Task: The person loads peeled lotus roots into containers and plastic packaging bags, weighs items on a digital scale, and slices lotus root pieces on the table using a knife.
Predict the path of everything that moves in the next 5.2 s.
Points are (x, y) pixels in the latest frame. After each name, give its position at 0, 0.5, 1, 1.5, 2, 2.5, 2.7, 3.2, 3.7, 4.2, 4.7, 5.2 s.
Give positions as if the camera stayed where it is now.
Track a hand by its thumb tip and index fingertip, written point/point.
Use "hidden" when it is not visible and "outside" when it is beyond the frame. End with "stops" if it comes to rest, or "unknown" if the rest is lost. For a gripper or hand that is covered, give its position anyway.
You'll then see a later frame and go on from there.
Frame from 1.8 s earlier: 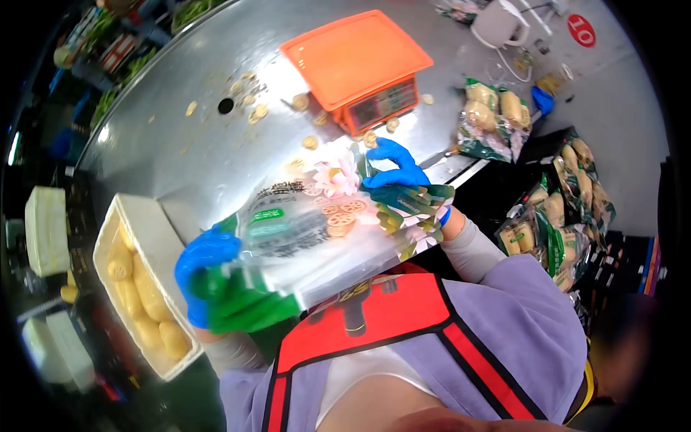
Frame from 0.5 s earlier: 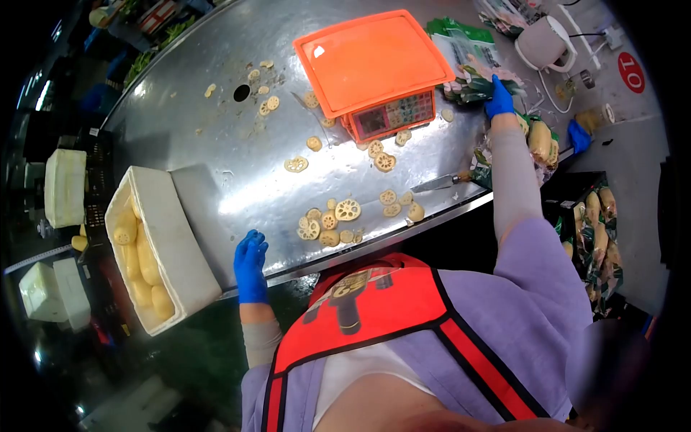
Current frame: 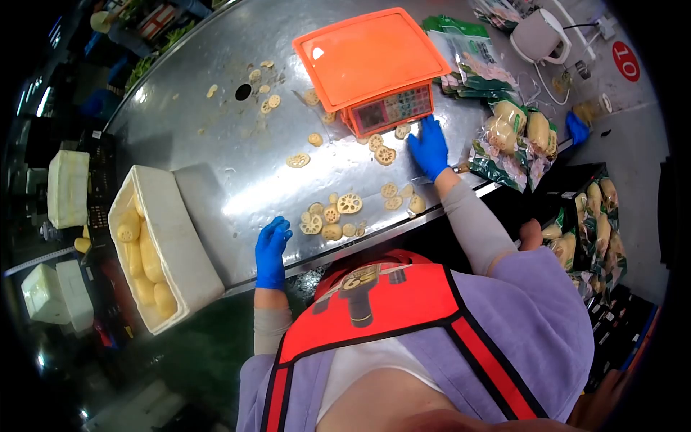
knife with wooden handle: (458, 170) (458, 170) (448, 178) (373, 184) (350, 178) (364, 184) (370, 187) stops
lotus root slices: (343, 207) (333, 213) (330, 212) (334, 210) (305, 225) (305, 225) (305, 225) (294, 217) stops
orange digital scale: (373, 70) (373, 70) (373, 70) (373, 70) (373, 70) (373, 70) (373, 70) (373, 70) (373, 70) (369, 69) (373, 67) (374, 54)
left hand: (280, 229)/(279, 220) (267, 247)/(268, 238) (261, 256)/(263, 248) (263, 256)/(265, 247) (259, 263)/(260, 254) (260, 266)/(248, 254) (261, 257)/(242, 245) (263, 256)/(250, 246) (265, 258)/(250, 246) (253, 271)/(239, 260) (255, 292)/(241, 286) (250, 277)/(240, 274)
right hand: (407, 136)/(423, 117) (327, 184)/(330, 161) (460, 170)/(460, 166) (381, 192)/(384, 193) (356, 189)/(360, 187) (307, 126)/(314, 109) (307, 111)/(313, 88) (291, 181)/(288, 171) (330, 165)/(327, 154) (409, 52)/(414, 40) (358, 132)/(357, 120) (367, 83)/(368, 80)

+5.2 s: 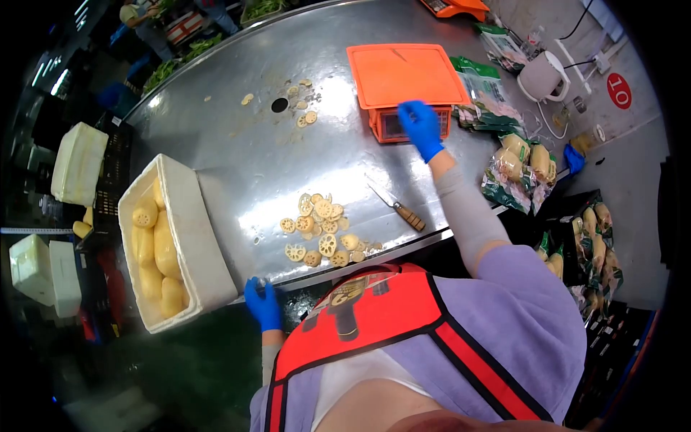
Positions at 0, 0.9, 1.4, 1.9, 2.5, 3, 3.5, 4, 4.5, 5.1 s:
long peeled lotus root: hidden hidden hidden (146, 243) (146, 243) (143, 234) (123, 245) (120, 283) (120, 289) (131, 310)
slim peeled lotus root: hidden hidden (144, 215) (144, 215) (129, 217) (115, 232) (115, 232) (115, 232) (115, 232) (124, 227)
left hand: (267, 284)/(256, 281) (264, 280)/(250, 273) (218, 278)/(200, 262) (141, 321)/(135, 317) (166, 319)/(176, 308) (163, 309)/(165, 299) (115, 305)/(122, 290) (105, 299)/(108, 277) (116, 307)/(116, 294) (114, 320)/(121, 298)
right hand: (403, 109)/(403, 107) (474, 110)/(476, 113) (455, 123)/(456, 121) (319, 165)/(321, 152) (139, 222)/(128, 206) (140, 244)/(136, 228) (121, 249)/(122, 239) (116, 305)/(112, 282) (127, 310)/(117, 282) (140, 223)/(126, 214)

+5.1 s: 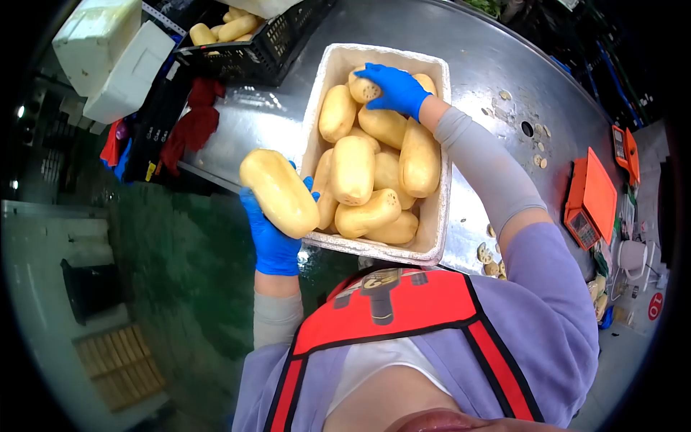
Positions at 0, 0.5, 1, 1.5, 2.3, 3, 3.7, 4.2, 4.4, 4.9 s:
long peeled lotus root: (279, 192) (322, 129) (360, 111) (354, 109) (562, 178) (612, 215) (606, 210) stops
slim peeled lotus root: (364, 85) (397, 81) (396, 91) stops
thick peeled lotus root: (352, 170) (352, 170) (352, 170) (356, 160) (512, 151) (599, 193) stops
left hand: (240, 190)/(272, 163) (311, 123)/(321, 110) (343, 101)/(338, 99) (370, 174)/(338, 135) (504, 138)/(513, 144) (605, 191)/(596, 184) (607, 196)/(597, 173) (530, 207)/(520, 200) (521, 220)/(513, 210) (489, 235)/(484, 223)
right hand: (370, 99)/(359, 71) (415, 84)/(412, 73) (421, 127)/(416, 107) (368, 118)/(351, 90) (587, 206)/(570, 182) (611, 224)/(618, 220) (606, 236)/(615, 226) (563, 295)/(563, 285) (564, 289)/(571, 272) (608, 202)/(616, 204)

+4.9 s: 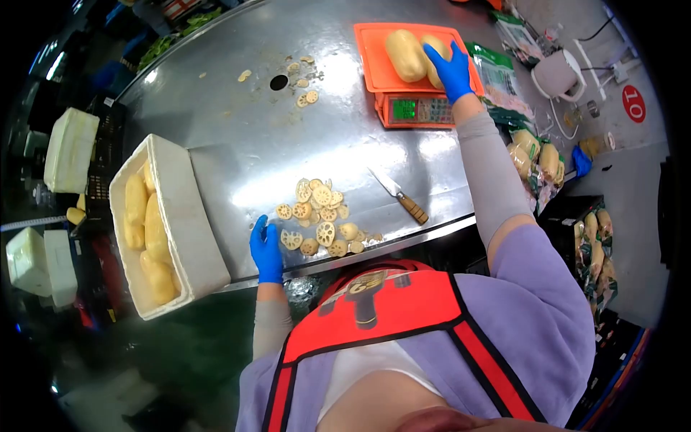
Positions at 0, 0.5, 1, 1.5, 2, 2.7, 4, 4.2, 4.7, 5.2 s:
long peeled lotus root: (436, 60) (430, 59) (422, 58) (259, 117) (120, 258) (122, 253) (122, 253) (121, 253) (131, 234) (293, 124)
thick peeled lotus root: (406, 55) (406, 55) (388, 60) (214, 164) (123, 279) (138, 265) (138, 265) (138, 265) (138, 265) hidden
stubby curved peeled lotus root: (158, 284) (158, 284) (158, 284) (158, 284) (158, 284) (158, 284) (143, 320) (148, 324) (146, 321) (213, 238)
left hand: (271, 226)/(265, 217) (363, 85)/(340, 62) (399, 66)/(370, 49) (228, 178)/(186, 161) (137, 278)/(116, 279) (191, 349)/(180, 348) (142, 333)/(145, 308) (139, 340)/(142, 313) (137, 338)/(142, 306) (198, 255)/(216, 222)
right hand: (421, 53)/(450, 41) (423, 64)/(448, 52) (433, 59)/(434, 55) (276, 113)/(271, 100) (124, 269)/(123, 237) (160, 276)/(151, 272) (154, 326)/(137, 319) (130, 274)/(111, 261) (122, 234)/(121, 228) (319, 119)/(300, 109)

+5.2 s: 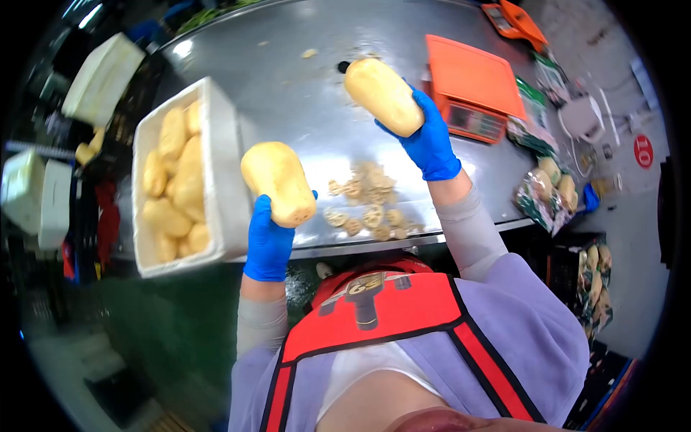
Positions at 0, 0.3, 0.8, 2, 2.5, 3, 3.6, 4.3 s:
long peeled lotus root: (383, 96) (497, 84) (492, 71) (512, 85) (512, 85) (517, 79) (357, 171) (161, 227)
stubby curved peeled lotus root: (279, 183) (430, 97) (471, 67) (481, 75) (481, 75) (481, 75) (475, 69) (312, 126)
left hand: (262, 193)/(283, 168) (443, 99)/(421, 85) (487, 70)/(450, 54) (376, 132)/(360, 130) (368, 156)/(351, 149) (393, 171)/(374, 160) (337, 174)/(341, 156) (153, 219)/(137, 222)
right hand: (419, 94)/(398, 83) (510, 86)/(511, 77) (494, 81)/(501, 68) (500, 266)/(500, 261) (535, 166)/(539, 151) (520, 89)/(522, 81) (470, 76)/(491, 53) (315, 152)/(307, 103)

